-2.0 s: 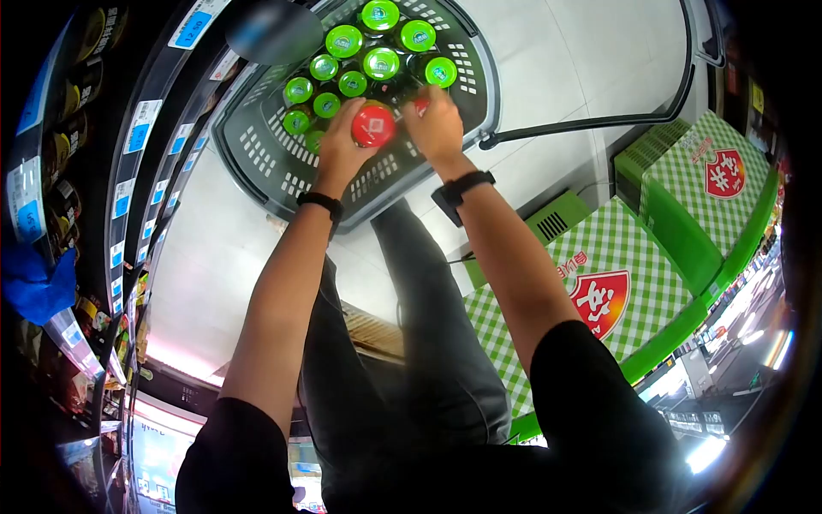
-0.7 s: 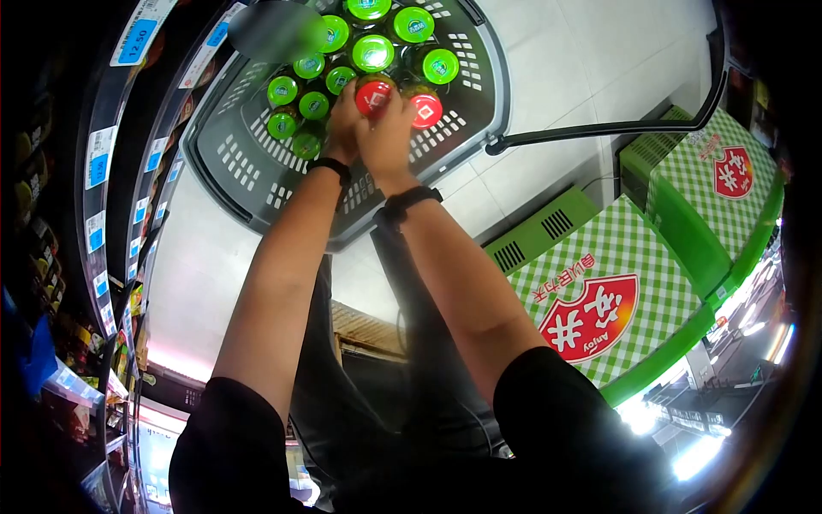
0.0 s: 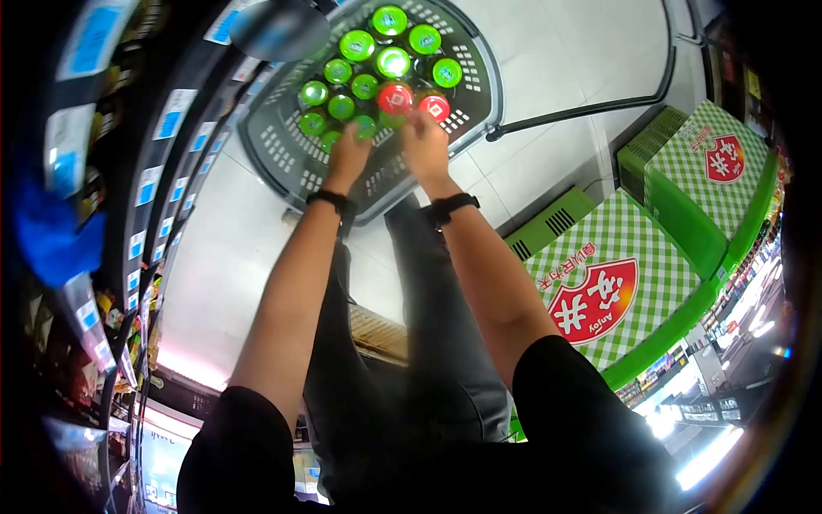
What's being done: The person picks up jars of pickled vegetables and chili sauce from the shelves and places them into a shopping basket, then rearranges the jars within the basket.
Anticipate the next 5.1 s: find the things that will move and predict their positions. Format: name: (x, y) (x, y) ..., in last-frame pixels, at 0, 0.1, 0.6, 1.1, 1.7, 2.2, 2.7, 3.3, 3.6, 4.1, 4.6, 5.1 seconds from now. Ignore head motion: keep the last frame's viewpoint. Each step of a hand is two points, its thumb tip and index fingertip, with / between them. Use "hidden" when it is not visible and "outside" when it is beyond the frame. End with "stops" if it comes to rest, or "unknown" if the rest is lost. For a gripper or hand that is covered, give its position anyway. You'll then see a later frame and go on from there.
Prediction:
red-lidded jar of pickled peppers: hidden hidden hidden hidden (49, 355) (53, 356) (138, 217) (321, 91) (343, 77) (344, 60) (345, 65) (320, 86)
left hand: (371, 136)/(359, 124) (354, 166)/(351, 160) (173, 323)/(178, 307) (195, 313)/(204, 302) (207, 254)/(210, 247) (210, 245)/(212, 236) (205, 247)/(210, 239) (213, 226)/(219, 219) (224, 229)/(229, 223) (227, 226)/(230, 220) (224, 233)/(228, 226) (217, 226)/(218, 219)
right hand: (407, 125)/(408, 116) (402, 130)/(400, 123) (243, 323)/(237, 311) (209, 301)/(205, 293) (64, 356)/(40, 358) unknown

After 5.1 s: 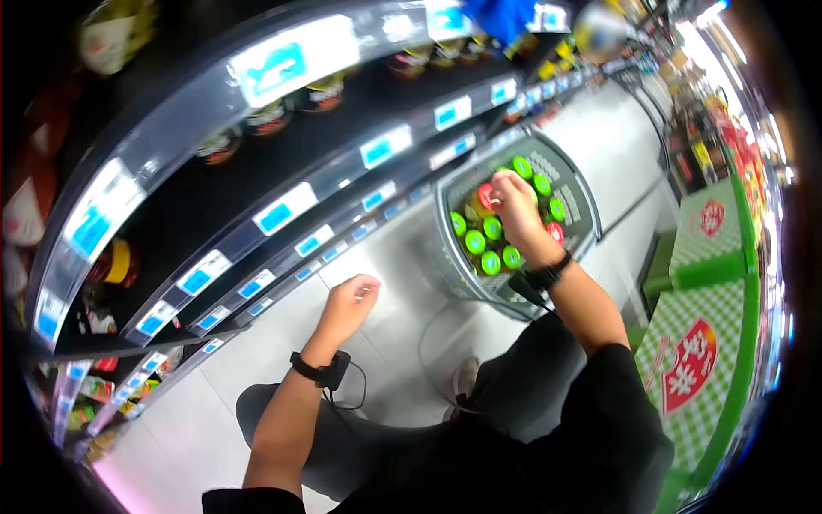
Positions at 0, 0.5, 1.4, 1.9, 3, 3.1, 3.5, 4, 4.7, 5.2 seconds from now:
red-lidded jar of pickled peppers: (118, 32) (113, 34) (580, 148) (502, 224) stops
red-lidded jar of pickled peppers: hidden (115, 1) hidden hidden hidden hidden hidden hidden outside outside
left hand: (373, 287)/(377, 280) (364, 286)/(366, 278) (365, 282)/(368, 277) (381, 282)/(386, 278) (390, 287)/(393, 283) (389, 288)/(392, 285) (389, 290)/(391, 287) (380, 288)/(382, 283) (358, 293)/(360, 283) (351, 308)/(353, 297)

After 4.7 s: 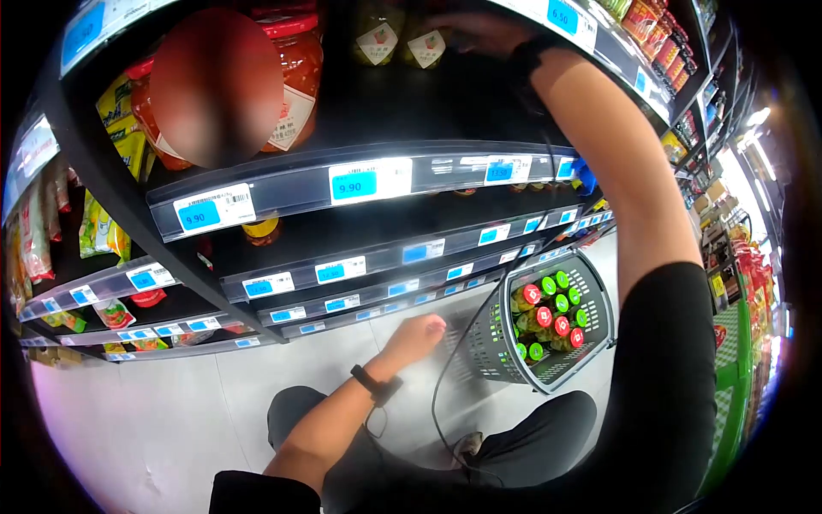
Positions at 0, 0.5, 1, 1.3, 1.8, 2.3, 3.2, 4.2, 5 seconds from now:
red-lidded jar of pickled peppers: (425, 41) (474, 52) (633, 203) (548, 296) (513, 306) stops
red-lidded jar of pickled peppers: (378, 35) (378, 35) (378, 35) (378, 35) (378, 35) (378, 35) (378, 35) (426, 60) (546, 316)
left hand: (443, 331)/(443, 325) (436, 340)/(437, 333) (436, 339)/(437, 335) (441, 339)/(441, 336) (451, 347)/(451, 344) (457, 351)/(455, 348) (450, 342)/(449, 337) (433, 342)/(433, 336) (452, 345)/(452, 340)
right hand: (452, 0)/outside (480, 34)/(483, 27) (649, 222)/(637, 193) (540, 309)/(559, 283) (509, 323)/(518, 297) (509, 312)/(518, 290) (601, 222)/(592, 213) (437, 48)/(429, 28) (544, 333)/(553, 300)

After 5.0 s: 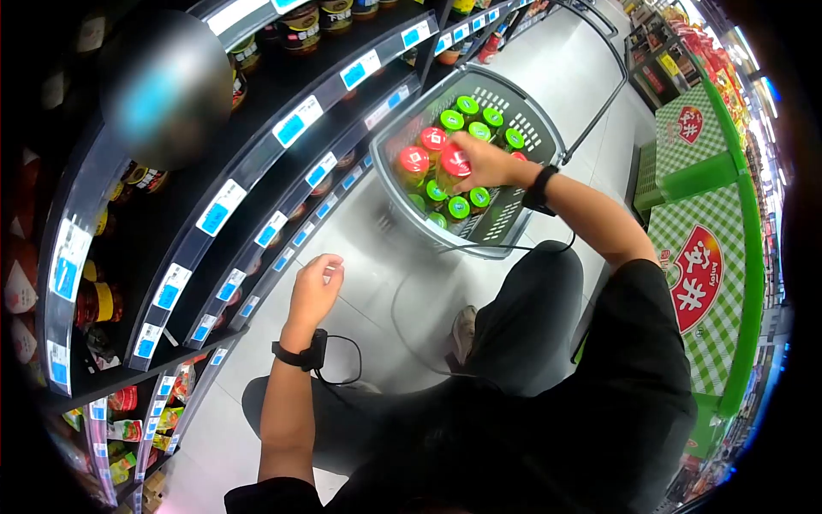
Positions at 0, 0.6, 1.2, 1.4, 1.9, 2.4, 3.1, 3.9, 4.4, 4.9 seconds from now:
red-lidded jar of pickled peppers: (452, 164) (435, 183) (436, 188) (437, 189) (416, 198) (421, 195) stops
red-lidded jar of pickled peppers: (92, 31) (92, 31) (92, 31) (92, 31) (92, 31) (92, 31) (92, 31) (92, 31) (92, 29) (109, 18)
left hand: (341, 268)/(341, 261) (354, 269)/(353, 262) (354, 270)/(353, 261) (355, 269)/(353, 262) (351, 270)/(349, 261) (351, 273)/(350, 266) (352, 273)/(351, 266) (314, 279)/(313, 270) (301, 298)/(301, 286) (306, 282)/(308, 274)
right hand: (456, 190)/(446, 145) (439, 199)/(430, 169) (443, 203)/(436, 172) (445, 202)/(437, 174) (425, 213)/(417, 186) (430, 209)/(424, 182) (438, 171)/(444, 152) unknown

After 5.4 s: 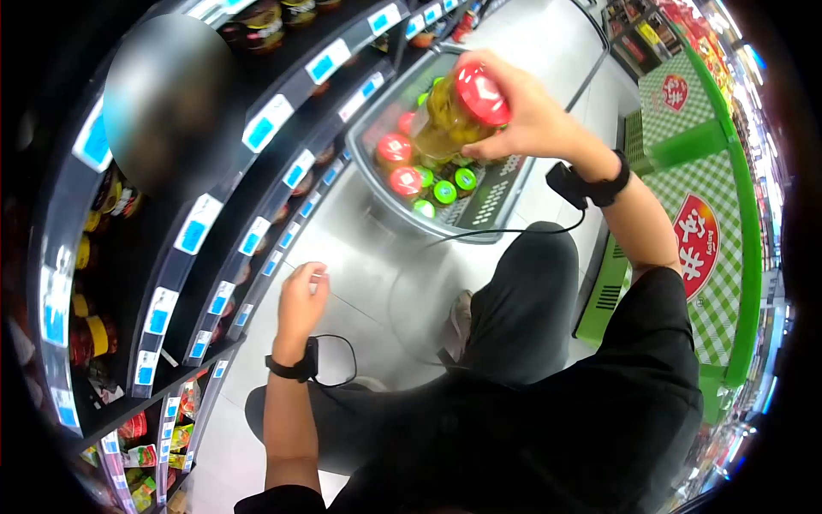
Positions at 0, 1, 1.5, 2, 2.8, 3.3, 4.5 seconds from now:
red-lidded jar of pickled peppers: (460, 111) (433, 180) (429, 181) (430, 189) (439, 182) (428, 203) (435, 198)
left hand: (325, 277)/(323, 269) (352, 270)/(349, 262) (348, 264)/(346, 256) (352, 269)/(349, 260) (351, 274)/(348, 264) (351, 267)/(347, 259) (310, 284)/(307, 274)
right hand: (471, 150)/(454, 69) (443, 191)/(429, 172) (440, 191)/(422, 170) (441, 199)/(421, 177) (449, 196)/(439, 172) (439, 219)/(422, 186) unknown

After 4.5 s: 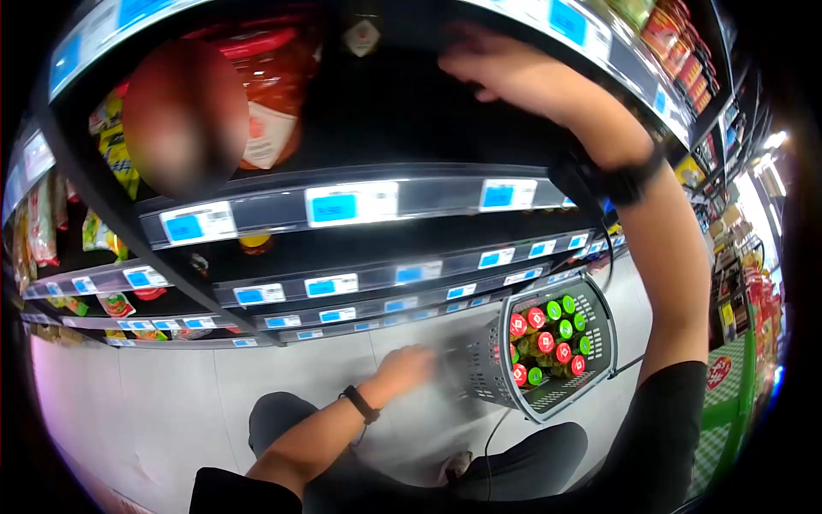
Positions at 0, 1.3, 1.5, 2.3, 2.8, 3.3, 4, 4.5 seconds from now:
red-lidded jar of pickled peppers: (362, 31) (589, 186) (632, 321) (643, 407) (612, 372) (551, 373) (535, 376) (546, 376)
left hand: (429, 367)/(429, 359) (419, 360)/(419, 353) (427, 353)/(430, 348) (663, 423)/(660, 389) (613, 387)/(608, 358) (564, 384)/(553, 365) (550, 384)/(535, 372) (559, 384)/(547, 375)
right hand: (445, 64)/(449, 46) (634, 183)/(612, 149) (617, 346)/(653, 277) (655, 414)/(674, 375) (632, 376)/(645, 351) (614, 403)/(615, 395) (594, 430)/(590, 425) (592, 434)/(588, 430)

